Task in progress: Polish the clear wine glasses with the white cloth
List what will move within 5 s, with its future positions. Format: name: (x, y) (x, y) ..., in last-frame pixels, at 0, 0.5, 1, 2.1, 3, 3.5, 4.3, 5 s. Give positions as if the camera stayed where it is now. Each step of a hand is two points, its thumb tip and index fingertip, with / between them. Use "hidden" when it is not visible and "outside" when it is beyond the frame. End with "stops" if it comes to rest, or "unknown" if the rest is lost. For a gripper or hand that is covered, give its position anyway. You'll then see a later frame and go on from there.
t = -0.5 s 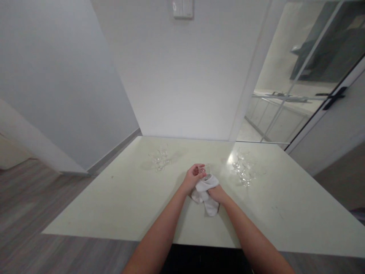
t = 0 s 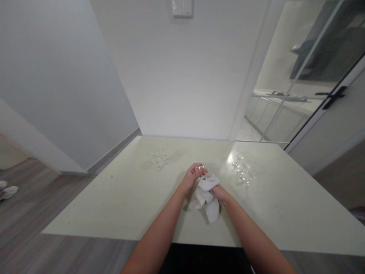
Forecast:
white cloth: (205, 196) (206, 198) (203, 182) (205, 188) (204, 211) (206, 212) (206, 211) (203, 188)
clear wine glass: (204, 175) (204, 175) (192, 167) (194, 171) (215, 160) (224, 161) (230, 160) (225, 162)
left hand: (203, 172)/(204, 165) (200, 169)/(202, 166) (183, 160)/(187, 159) (200, 170)/(188, 157) (219, 160)/(212, 152) (224, 171)/(221, 168) (227, 176)/(228, 168) (185, 162)/(178, 156)
right hand: (202, 183)/(200, 181) (202, 183)/(200, 181) (210, 173)/(205, 172) (205, 178)/(206, 178) (198, 204)/(194, 201) (198, 205)/(193, 201) (200, 203)/(196, 203) (223, 173)/(203, 177)

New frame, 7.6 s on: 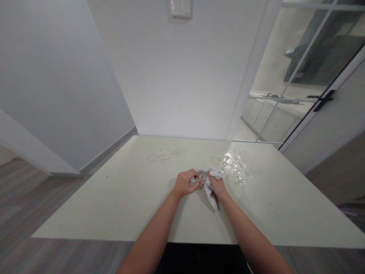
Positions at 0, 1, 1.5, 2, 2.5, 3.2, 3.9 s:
white cloth: (210, 186) (209, 185) (209, 181) (206, 181) (209, 182) (207, 185) (203, 185)
clear wine glass: (201, 180) (199, 176) (200, 179) (199, 181) (201, 178) (199, 177) (198, 173)
left hand: (200, 179)/(199, 179) (195, 173)/(194, 173) (190, 165)/(191, 174) (187, 163)/(191, 173) (190, 168)/(191, 177) (186, 167)/(187, 172) (183, 164)/(184, 170)
right hand: (208, 174)/(206, 171) (203, 177)/(203, 173) (199, 185)/(201, 170) (197, 188)/(200, 170) (200, 186)/(202, 170) (209, 177)/(205, 168) (214, 172)/(204, 173)

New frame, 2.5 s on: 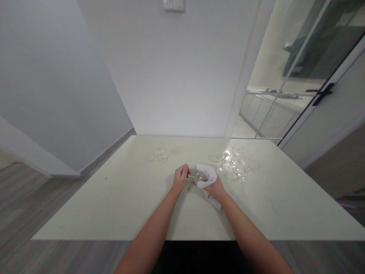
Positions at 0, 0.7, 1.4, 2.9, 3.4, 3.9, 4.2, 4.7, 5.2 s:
white cloth: (208, 180) (205, 183) (202, 182) hidden hidden hidden (205, 188) (204, 189) (211, 177)
left hand: (188, 166)/(189, 175) (185, 165)/(185, 171) (181, 162)/(182, 169) (188, 167)/(187, 176) (187, 166)/(187, 175) (186, 165)/(187, 174) (186, 165)/(187, 175) (183, 163)/(186, 173) (189, 164)/(189, 171)
right hand: (199, 184)/(201, 168) (207, 174)/(203, 166) (213, 169)/(202, 171) unknown

